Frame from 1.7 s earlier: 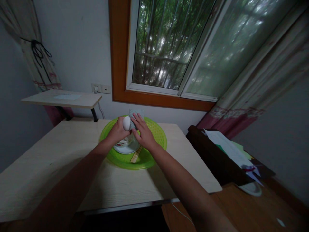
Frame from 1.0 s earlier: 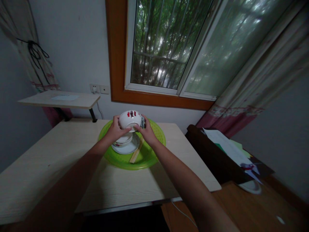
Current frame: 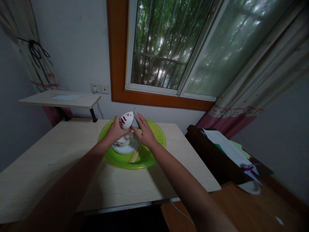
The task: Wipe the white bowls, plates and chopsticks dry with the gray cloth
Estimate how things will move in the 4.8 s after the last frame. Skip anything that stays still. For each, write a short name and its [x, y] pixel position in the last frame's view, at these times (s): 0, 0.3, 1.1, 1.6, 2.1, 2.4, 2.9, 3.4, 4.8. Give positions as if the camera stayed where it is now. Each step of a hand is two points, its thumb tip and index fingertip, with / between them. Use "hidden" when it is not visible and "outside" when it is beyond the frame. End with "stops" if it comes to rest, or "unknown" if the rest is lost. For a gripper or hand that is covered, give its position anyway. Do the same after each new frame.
gray cloth: [136, 120] [132, 119] [134, 119] [138, 121] [132, 120] [136, 118] [134, 119] [140, 121] [143, 123]
right hand: [134, 128]/[135, 115] [131, 131]/[128, 119] [133, 129]/[132, 116] [137, 126]/[139, 115] [133, 130]/[131, 118] [137, 126]/[136, 115] [134, 129]/[133, 116] [140, 124]/[140, 114] [137, 127]/[141, 116]

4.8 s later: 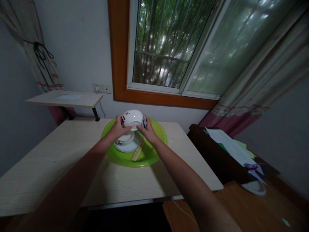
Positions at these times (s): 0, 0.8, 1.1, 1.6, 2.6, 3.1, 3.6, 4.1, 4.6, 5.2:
white bowl with red pattern: [133, 119] [130, 121] [128, 123] [131, 118] [131, 119] [131, 121] [128, 119] [129, 118] [128, 122] [132, 121]
gray cloth: [144, 122] [136, 120] [134, 119] [141, 119] [141, 119] [140, 118] [136, 118] [139, 119] [135, 117] [142, 123]
right hand: [138, 125]/[143, 115] [134, 129]/[135, 115] [133, 130]/[130, 118] [139, 124]/[141, 113] [141, 122]/[141, 113] [140, 124]/[138, 114] [138, 125]/[134, 116] [138, 125]/[139, 114] [133, 129]/[129, 119] [143, 121]/[142, 114]

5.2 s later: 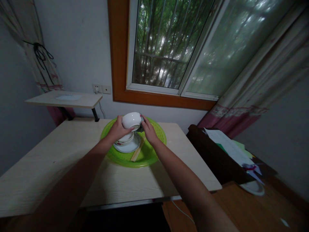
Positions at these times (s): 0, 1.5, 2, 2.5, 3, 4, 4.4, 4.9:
white bowl with red pattern: [132, 121] [132, 121] [131, 122] [128, 122] [130, 119] [125, 118] [128, 122] [130, 118]
gray cloth: [142, 124] [144, 123] [140, 122] [135, 121] [141, 120] [133, 119] [134, 120] [141, 121]
right hand: [143, 122]/[142, 115] [135, 128]/[142, 115] [135, 129]/[139, 115] [137, 129]/[134, 118] [141, 123]/[139, 115] [133, 130]/[131, 118] [134, 128]/[131, 117] [140, 123]/[140, 115]

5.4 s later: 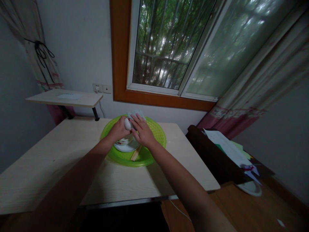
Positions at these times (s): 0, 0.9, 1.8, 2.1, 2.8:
white bowl with red pattern: [128, 124] [132, 118] [134, 124] stops
gray cloth: [135, 117] [143, 121] [145, 124] [145, 124] hidden
left hand: [131, 130]/[128, 119] [131, 125]/[123, 116] [134, 135]/[132, 116] [134, 134]/[131, 116] [134, 134]/[132, 118]
right hand: [133, 130]/[129, 119] [139, 124]/[142, 114] [140, 123]/[141, 119] [139, 123]/[142, 119] unknown

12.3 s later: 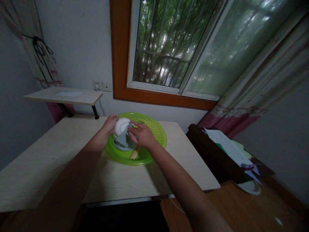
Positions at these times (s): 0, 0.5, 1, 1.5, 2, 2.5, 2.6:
white bowl with red pattern: hidden [123, 127] [123, 124] [125, 125] [123, 125] [122, 121] [121, 121]
gray cloth: [126, 136] [124, 134] [120, 136] [118, 134] [122, 129] [126, 128] [127, 129]
right hand: [130, 135]/[127, 131] [131, 133]/[127, 128] [127, 141]/[121, 133] [126, 139]/[118, 131] [129, 131]/[126, 121] [134, 128]/[131, 122] [133, 129]/[131, 124]

